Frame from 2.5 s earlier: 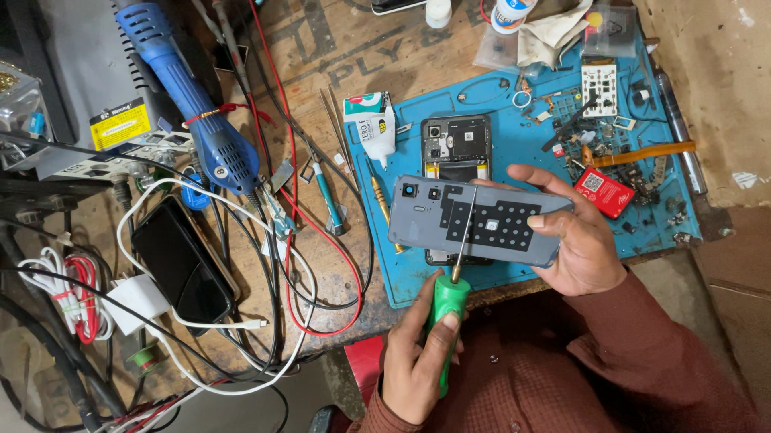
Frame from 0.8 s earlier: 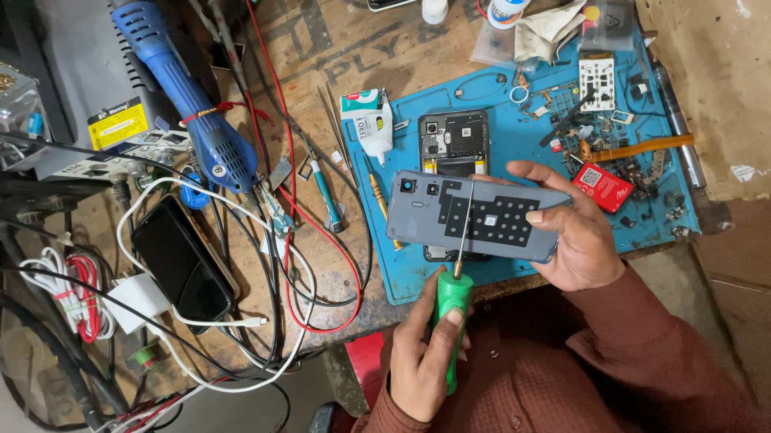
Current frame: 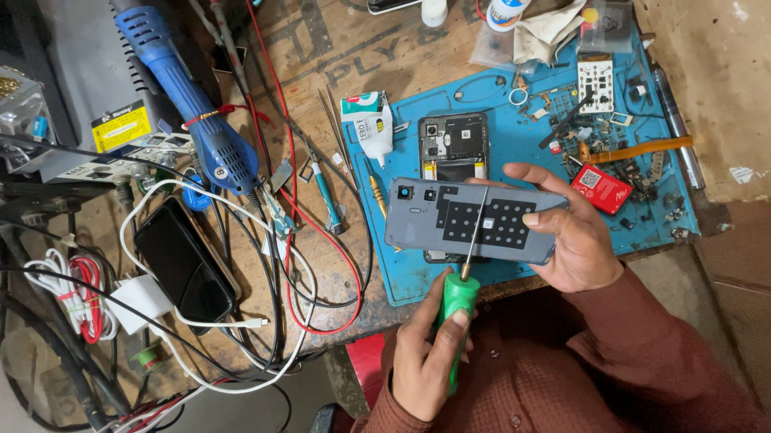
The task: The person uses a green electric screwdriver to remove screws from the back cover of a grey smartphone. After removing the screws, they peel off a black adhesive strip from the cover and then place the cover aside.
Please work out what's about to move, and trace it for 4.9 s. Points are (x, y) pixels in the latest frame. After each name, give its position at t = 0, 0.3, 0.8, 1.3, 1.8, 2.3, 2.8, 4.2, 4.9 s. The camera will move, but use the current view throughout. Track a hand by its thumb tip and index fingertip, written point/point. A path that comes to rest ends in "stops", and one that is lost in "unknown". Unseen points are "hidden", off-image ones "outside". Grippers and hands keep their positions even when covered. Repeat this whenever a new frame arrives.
grey phone back cover: (475, 220) (476, 220) (476, 218) (478, 220) (476, 219) (477, 219) (471, 220) (443, 215) (436, 207)
green electric screwdriver: (458, 314) (460, 312) (464, 314) (466, 314) (468, 315) (475, 316) (474, 314) (470, 308) (470, 307)
left hand: (460, 317)/(449, 274) (463, 316)/(451, 272) (466, 318)/(454, 274) (469, 318)/(456, 273) (471, 319)/(458, 273) (478, 319)/(466, 271) (477, 316)/(465, 271) (474, 313)/(460, 268) (474, 308)/(460, 266)
right hand: (525, 220)/(505, 171) (532, 218)/(508, 170) (532, 218)/(508, 170) (528, 218)/(512, 170) (526, 219)/(508, 171) (533, 218)/(511, 170) (534, 220)/(512, 182) (529, 186)/(481, 173) (511, 193)/(477, 169)

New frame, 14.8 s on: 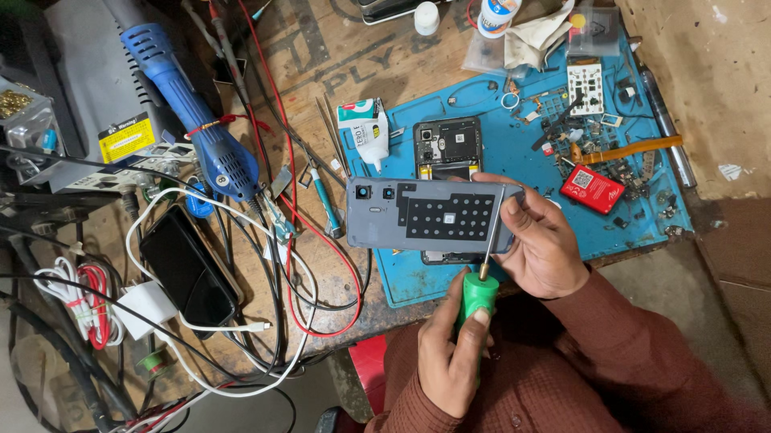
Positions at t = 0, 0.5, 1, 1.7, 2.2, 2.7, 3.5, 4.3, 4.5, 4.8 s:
left hand: (480, 314)/(466, 270) (480, 312)/(466, 269) (487, 333)/(459, 269) (475, 307)/(479, 286) (471, 304)/(477, 281) stops

